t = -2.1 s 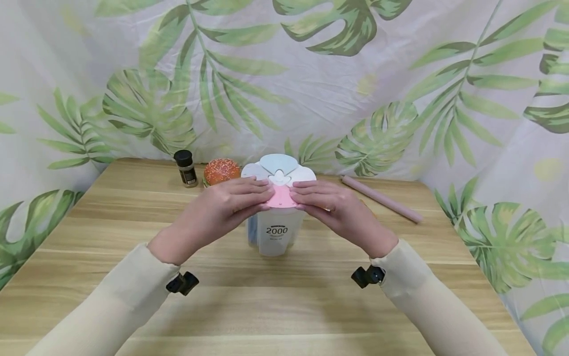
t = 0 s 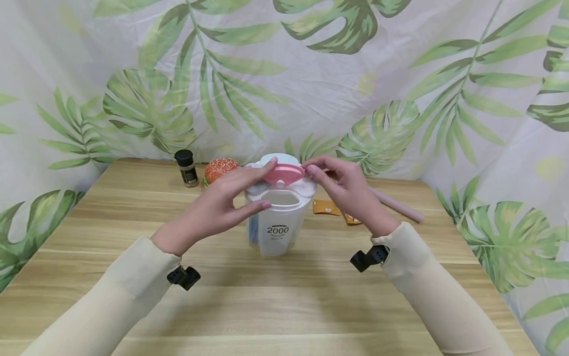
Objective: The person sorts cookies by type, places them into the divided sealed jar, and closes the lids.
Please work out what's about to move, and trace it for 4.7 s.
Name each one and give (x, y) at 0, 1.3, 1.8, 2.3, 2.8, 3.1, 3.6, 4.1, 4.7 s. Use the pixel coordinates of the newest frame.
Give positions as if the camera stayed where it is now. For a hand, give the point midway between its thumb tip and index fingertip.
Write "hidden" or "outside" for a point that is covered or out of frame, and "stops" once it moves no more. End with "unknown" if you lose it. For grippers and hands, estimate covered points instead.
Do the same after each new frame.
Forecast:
orange cookie packet: (326, 208) (323, 206) (323, 204) (326, 205) (331, 189) (338, 172) (331, 154) (286, 185) (272, 199)
right hand: (296, 170) (312, 202) (312, 201) (312, 198) (323, 183) (332, 167) (332, 148) (290, 178) (272, 201)

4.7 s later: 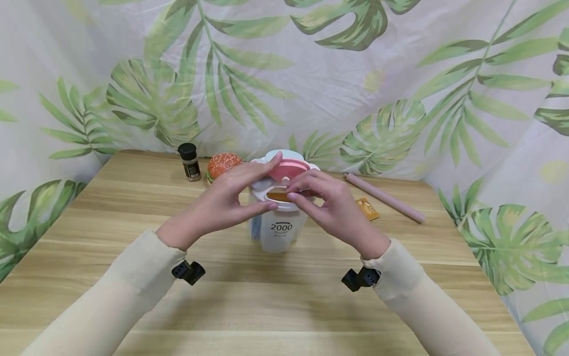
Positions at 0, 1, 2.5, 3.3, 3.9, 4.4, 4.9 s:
orange cookie packet: hidden hidden (351, 217) (353, 217) (351, 173) (325, 170) (298, 189)
right hand: (278, 198) (306, 183) (341, 212) (342, 205) (346, 167) (326, 169) (298, 187)

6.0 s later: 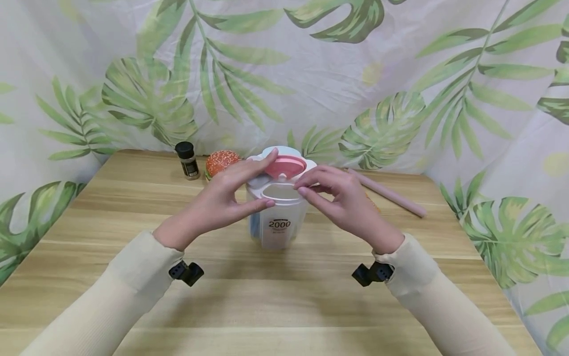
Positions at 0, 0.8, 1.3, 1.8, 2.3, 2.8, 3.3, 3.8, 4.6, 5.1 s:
orange cookie packet: (365, 204) (363, 203) (363, 201) (365, 209) (360, 185) (347, 160) (321, 157) (287, 187) hidden hidden
right hand: (289, 192) (349, 192) (346, 188) (352, 199) (353, 177) (344, 153) (321, 152) (286, 182) (278, 202) (291, 178)

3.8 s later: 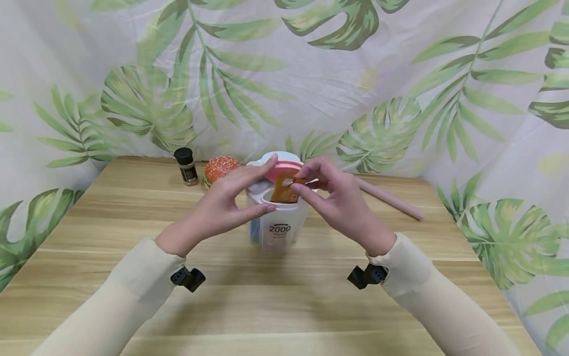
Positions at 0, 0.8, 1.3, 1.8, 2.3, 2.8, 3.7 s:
pink jar lid flap: (284, 171) (284, 171) (284, 171) (283, 172) (284, 175) (284, 183) hidden
right hand: (286, 185) (278, 205) (291, 181) (288, 168) (287, 174) (288, 187) unknown

